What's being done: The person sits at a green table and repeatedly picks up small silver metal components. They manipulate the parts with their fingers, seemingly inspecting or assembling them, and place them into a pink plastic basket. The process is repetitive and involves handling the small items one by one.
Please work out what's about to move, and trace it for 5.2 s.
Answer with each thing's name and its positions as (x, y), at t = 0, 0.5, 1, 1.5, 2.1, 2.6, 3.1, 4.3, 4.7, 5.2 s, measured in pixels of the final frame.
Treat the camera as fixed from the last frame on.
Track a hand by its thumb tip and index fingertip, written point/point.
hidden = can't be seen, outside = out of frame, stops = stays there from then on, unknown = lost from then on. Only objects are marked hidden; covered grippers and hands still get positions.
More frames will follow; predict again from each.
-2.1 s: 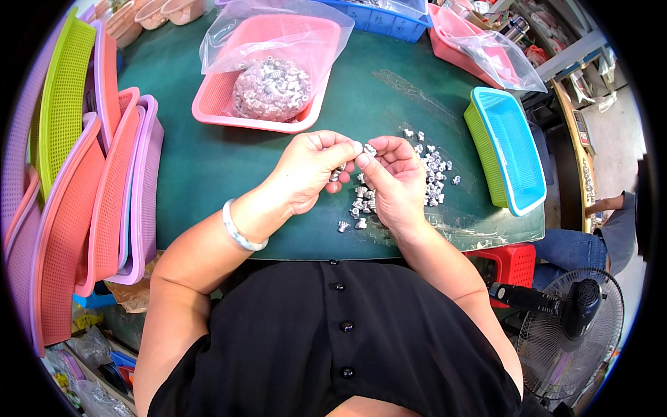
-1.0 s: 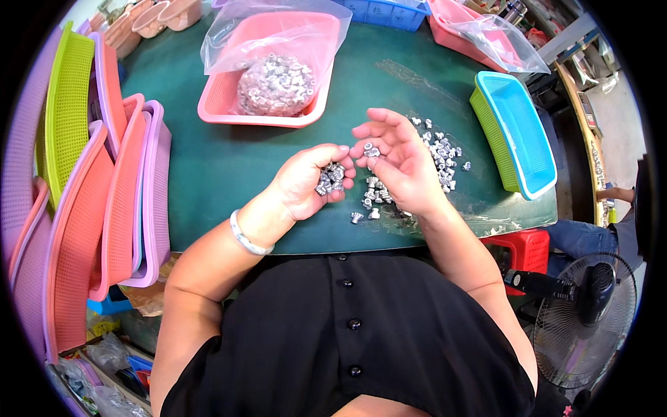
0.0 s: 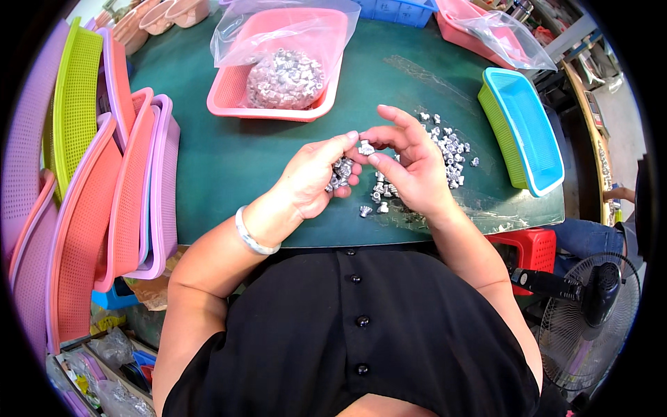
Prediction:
handful of small silver metal parts: (340, 174) (343, 176) (321, 114) (244, 20) hidden hidden hidden hidden hidden hidden
handful of small silver metal parts: hidden hidden hidden hidden hidden hidden (349, 173) (337, 163) (343, 165) (344, 166)
few small silver metal parts: hidden hidden hidden hidden hidden hidden hidden (389, 138) (385, 155) (368, 161)
left hand: (352, 133)/(361, 155) (357, 139)/(363, 155) (333, 59)/(342, 85) outside/(273, 8) (292, 8)/(290, 2) (362, 212)/(358, 196) (347, 177)/(351, 161) (336, 164)/(346, 146) (341, 169)/(353, 155) (351, 166)/(354, 165)
right hand: (374, 157)/(381, 109) (369, 160)/(378, 118) (508, 322)/(525, 319) (511, 278)/(508, 285) (510, 240)/(520, 238) (383, 208)/(369, 178) (373, 191)/(360, 182) (393, 134)/(388, 129) (395, 141)/(385, 141) (376, 161)/(363, 151)

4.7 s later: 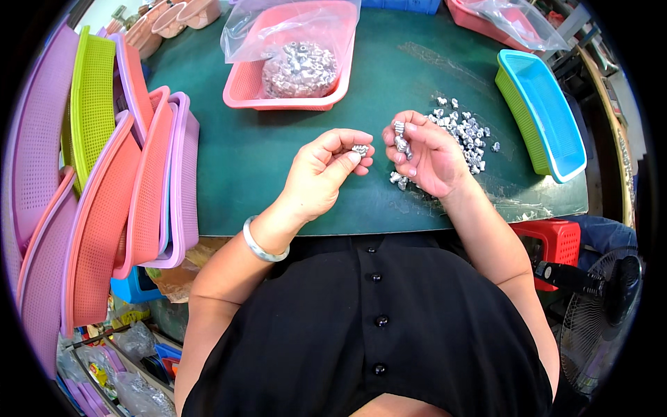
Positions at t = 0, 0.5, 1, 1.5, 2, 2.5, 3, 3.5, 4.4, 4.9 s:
handful of small silver metal parts: (360, 150) (361, 152) (363, 154) (364, 156) (363, 165) (362, 170) (360, 174) stops
few small silver metal parts: (401, 140) (385, 146) (406, 152) (409, 151) (402, 153) (402, 161) (411, 160) (409, 166) (410, 159) (412, 159)
left hand: (358, 155)/(369, 140) (368, 151)/(370, 150) (369, 150)/(373, 151) (378, 161)/(380, 145) (369, 150)/(373, 151) (382, 153)/(381, 161) (377, 145)/(382, 163) (371, 138)/(378, 163) (373, 143)/(383, 167) (372, 145)/(385, 167)
right hand: (411, 124)/(401, 125) (393, 145)/(380, 136) (388, 156)/(383, 130) (398, 158)/(390, 129) (401, 160)/(396, 109) (393, 165)/(391, 114) (389, 159)/(393, 120) (389, 170)/(388, 124) (391, 162)/(389, 129) (394, 158)/(390, 125)

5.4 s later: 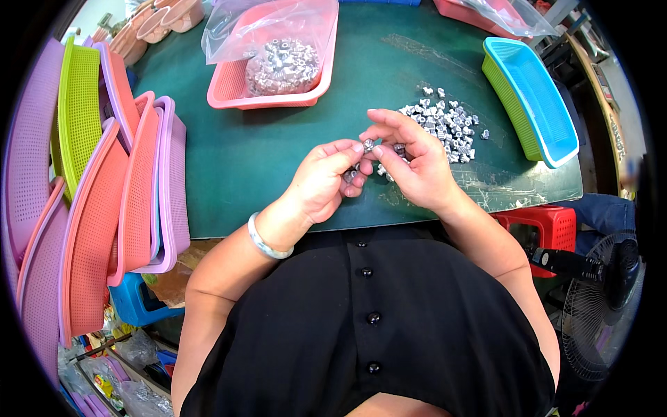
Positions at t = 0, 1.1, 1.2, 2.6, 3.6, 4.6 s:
handful of small silver metal parts: (350, 173) (352, 174) (352, 174) (345, 153) (347, 163) hidden
few small silver metal parts: (399, 149) hidden hidden (379, 107) (366, 137) hidden
left hand: (359, 145)/(371, 154) (360, 146)/(371, 156) (360, 146)/(371, 156) (354, 121)/(370, 132) (350, 126)/(364, 150) (370, 169)/(366, 160)
right hand: (381, 149)/(373, 115) (381, 146)/(375, 116) (381, 146)/(375, 115) (384, 115)/(375, 49) (370, 150)/(365, 84) (390, 166)/(378, 153)

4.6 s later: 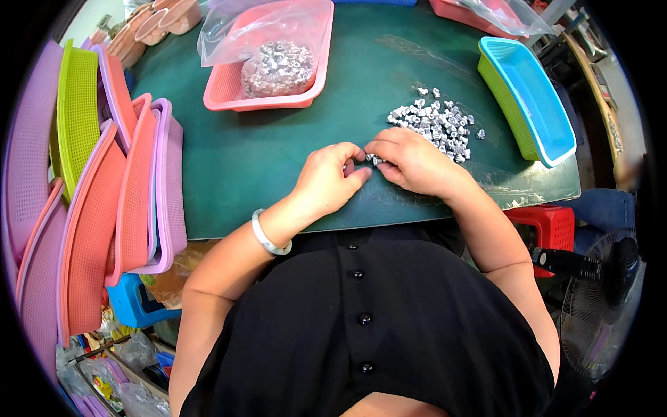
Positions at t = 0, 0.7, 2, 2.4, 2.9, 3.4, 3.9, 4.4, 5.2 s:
handful of small silver metal parts: hidden hidden (349, 165) (353, 169) (353, 164) (354, 163) (343, 148) (354, 159) (348, 162)
few small silver metal parts: (375, 160) (387, 138) (390, 140) (393, 148) (399, 138) (391, 138) (388, 142) hidden hidden
left hand: (364, 169)/(360, 161) (354, 133)/(358, 143) (357, 136)/(368, 150) (369, 143)/(371, 153) (361, 138)/(370, 152) (362, 141)/(368, 146) (374, 145)/(378, 134) (367, 137)/(373, 144) (359, 133)/(363, 148)
right hand: (385, 166)/(372, 153) (389, 139)/(374, 125) (388, 145)/(375, 119) (388, 150)/(374, 115) (393, 145)/(380, 120) (388, 146)/(379, 111) (386, 152)/(377, 110) (393, 169)/(385, 131) (383, 177)/(381, 172)

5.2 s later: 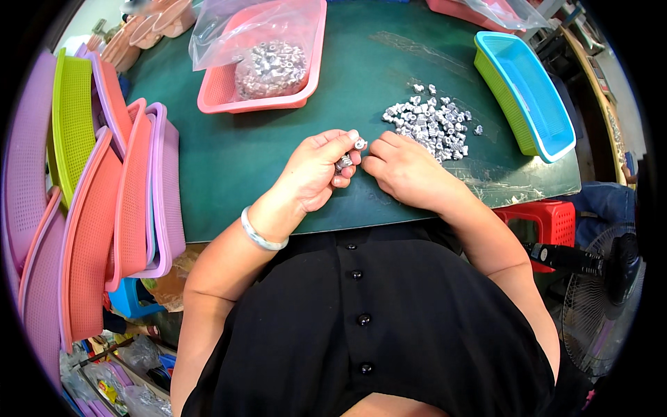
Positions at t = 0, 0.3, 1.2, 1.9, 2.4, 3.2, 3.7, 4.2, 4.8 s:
handful of small silver metal parts: (344, 162) (344, 158) (375, 15) (404, 34) (337, 139) (333, 158) (324, 146) (328, 150) (346, 156)
few small silver metal parts: hidden hidden hidden (379, 143) (389, 123) (389, 159) (384, 143) (389, 146) (387, 163)
left hand: (354, 132)/(359, 147) (352, 127)/(361, 137) (370, 10)/(374, 12) (404, 16)/(409, 21) (345, 117)/(354, 115) (347, 129)/(349, 138) (355, 140)/(357, 135) (359, 147)/(362, 136) (373, 160)/(382, 152)
right hand: (380, 176)/(378, 170) (383, 175)/(381, 169) (382, 170)/(372, 162) (383, 148)/(374, 139) (389, 110)/(376, 103) (376, 133)/(358, 127) (371, 148)/(359, 119) (369, 152)/(363, 112) (369, 168)/(361, 109)

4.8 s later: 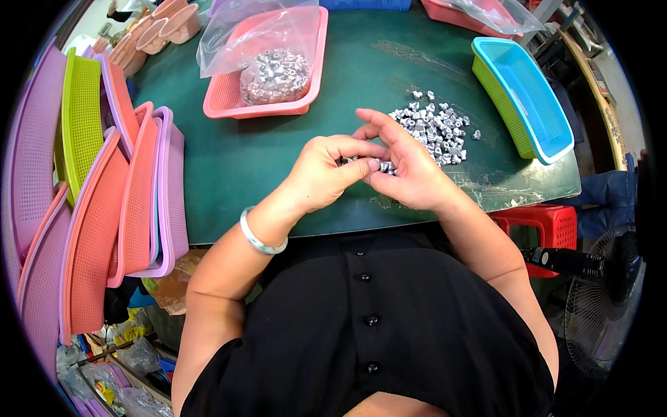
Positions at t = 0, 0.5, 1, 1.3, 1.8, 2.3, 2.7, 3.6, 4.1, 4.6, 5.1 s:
handful of small silver metal parts: (347, 161) (343, 169) (342, 170) (343, 170) (344, 172) (339, 151) (340, 165) (352, 158) (341, 155) (351, 175) (349, 169)
few small silver metal parts: (387, 167) (400, 158) hidden hidden hidden hidden hidden (400, 167) (398, 159) (395, 151) (393, 144)
left hand: (373, 164)/(381, 156) (358, 139)/(365, 144) (358, 140)/(364, 147) (358, 139)/(362, 151) (360, 141)/(365, 152) (367, 150)/(366, 148) (353, 143)/(353, 142) (379, 155)/(379, 155) (370, 148)/(371, 150) (364, 144)/(368, 161) (354, 139)/(368, 153)
right hand: (369, 172)/(361, 115) (375, 161)/(370, 136) (377, 157)/(371, 138) (378, 151)/(368, 139) (379, 148)/(367, 140) (380, 152)/(369, 138) (393, 155)/(375, 126) (391, 168)/(378, 106) (388, 155)/(377, 140) (386, 148)/(375, 143) (396, 152)/(384, 109)

